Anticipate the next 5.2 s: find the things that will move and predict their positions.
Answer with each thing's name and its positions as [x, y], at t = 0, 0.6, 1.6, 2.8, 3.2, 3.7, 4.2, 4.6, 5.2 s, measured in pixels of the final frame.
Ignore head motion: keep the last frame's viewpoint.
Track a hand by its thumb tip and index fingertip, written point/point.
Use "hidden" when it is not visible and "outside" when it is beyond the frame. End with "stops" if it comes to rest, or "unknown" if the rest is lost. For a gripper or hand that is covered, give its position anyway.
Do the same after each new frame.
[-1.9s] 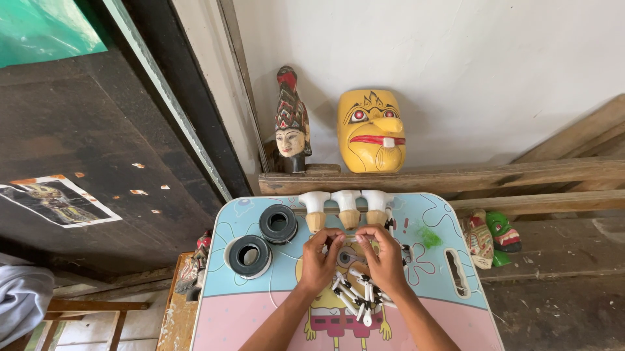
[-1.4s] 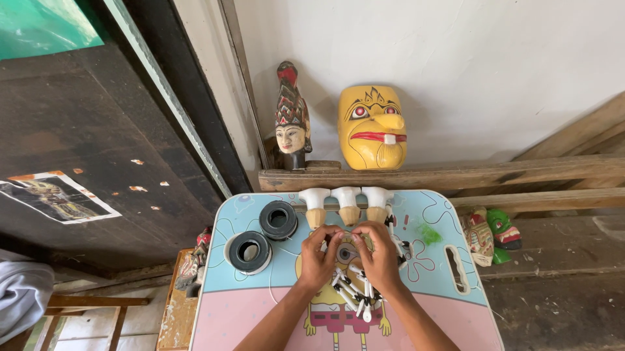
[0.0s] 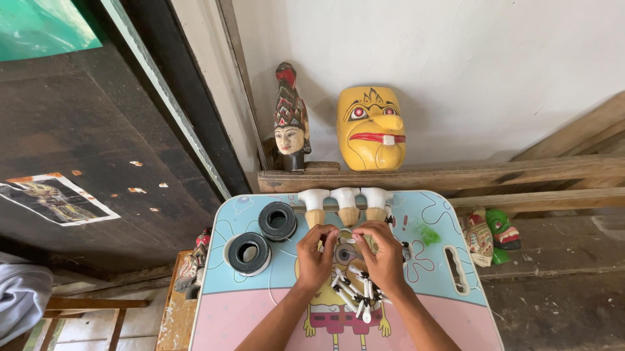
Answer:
left hand: [337, 232]/[339, 234] [348, 237]/[351, 237] [349, 238]/[351, 236] [347, 239]/[349, 238] [349, 236]/[350, 238] [352, 242]/[351, 238] [352, 239]/[352, 236] [346, 235]/[347, 235] [342, 232]/[344, 234]

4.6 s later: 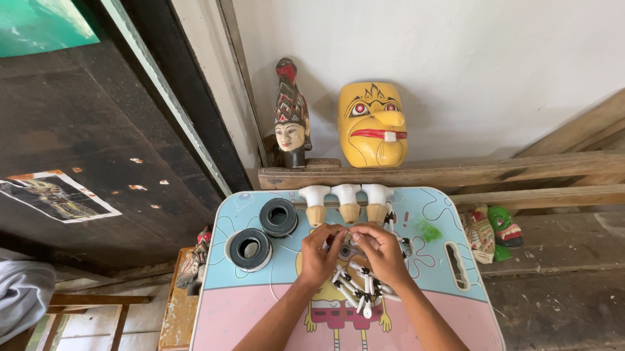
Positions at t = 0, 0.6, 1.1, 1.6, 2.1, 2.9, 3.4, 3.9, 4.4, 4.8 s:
white puppet arm piece: hidden hidden hidden [358, 241] [363, 226] hidden hidden hidden hidden hidden
left hand: [346, 231]/[347, 232] [342, 228]/[344, 230] [339, 226]/[341, 229] [337, 225]/[336, 220] [337, 227]/[340, 224] [342, 232]/[345, 224] [343, 230]/[343, 229] [348, 234]/[350, 233] [344, 230]/[346, 230] [350, 235]/[350, 236]
right hand: [356, 234]/[348, 231] [358, 239]/[344, 231] [356, 240]/[341, 230] [362, 228]/[352, 223] [359, 236]/[370, 205] [386, 219]/[381, 204] [360, 234]/[355, 218] [355, 235]/[351, 230] [364, 228]/[361, 224] [357, 235]/[349, 230]

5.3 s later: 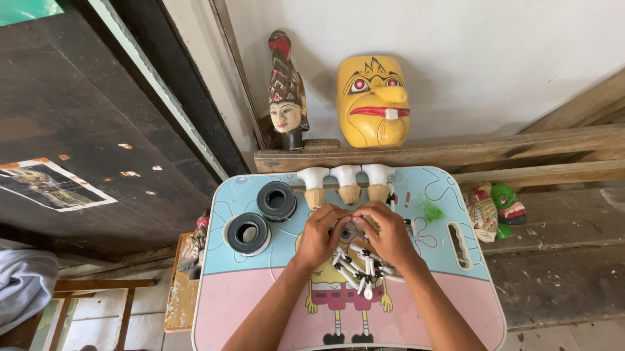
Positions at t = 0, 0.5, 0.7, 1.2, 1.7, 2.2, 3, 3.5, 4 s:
white puppet arm piece with black band: hidden hidden [356, 248] [339, 214] [340, 210] [343, 213] [345, 214] stops
left hand: [351, 217]/[352, 217] [361, 258]/[362, 249] [359, 255]/[363, 245] [332, 219]/[336, 210] [342, 213]/[350, 210] [345, 218]/[352, 214] [349, 220]/[353, 215] stops
right hand: [358, 217]/[353, 215] [366, 208]/[362, 208] [368, 208]/[364, 208] [368, 207]/[366, 208] [364, 211]/[363, 212] [363, 212]/[362, 212] [363, 212]/[362, 212] [363, 212]/[363, 213] [359, 214]/[358, 213]

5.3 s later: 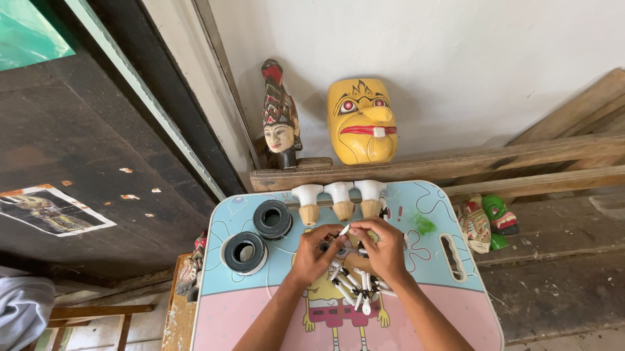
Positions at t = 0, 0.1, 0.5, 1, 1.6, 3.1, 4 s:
white puppet arm piece with black band: [342, 232] [342, 234] [343, 234] [341, 236] [328, 245] [341, 243] [343, 246]
left hand: [345, 237]/[347, 232] [347, 236]/[349, 230] [345, 235]/[347, 225] [342, 233]/[342, 233] [316, 230]/[322, 230] [355, 246]/[354, 238] [357, 248]/[355, 237]
right hand: [353, 226]/[350, 226] [354, 229]/[352, 224] [350, 228]/[345, 224] [346, 233]/[341, 230] [351, 233]/[345, 228] [359, 223]/[352, 223] [365, 222]/[359, 225]

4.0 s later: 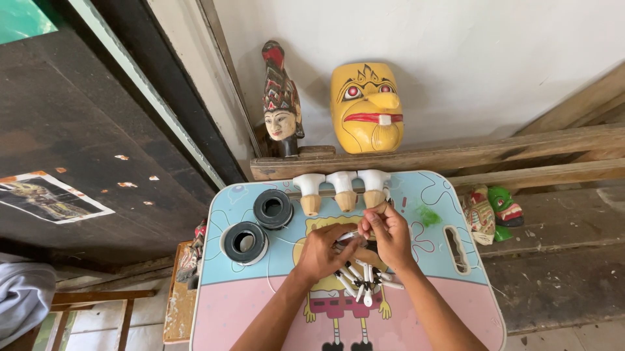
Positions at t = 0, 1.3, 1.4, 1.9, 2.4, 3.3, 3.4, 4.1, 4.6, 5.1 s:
right hand: [369, 213]/[362, 215] [364, 220]/[359, 223] [366, 219]/[360, 222] [363, 219]/[358, 224] [360, 223]/[355, 227] [365, 216]/[358, 222] [367, 215]/[360, 220] [368, 215]/[361, 218] [360, 219]/[353, 223] [357, 220]/[352, 227]

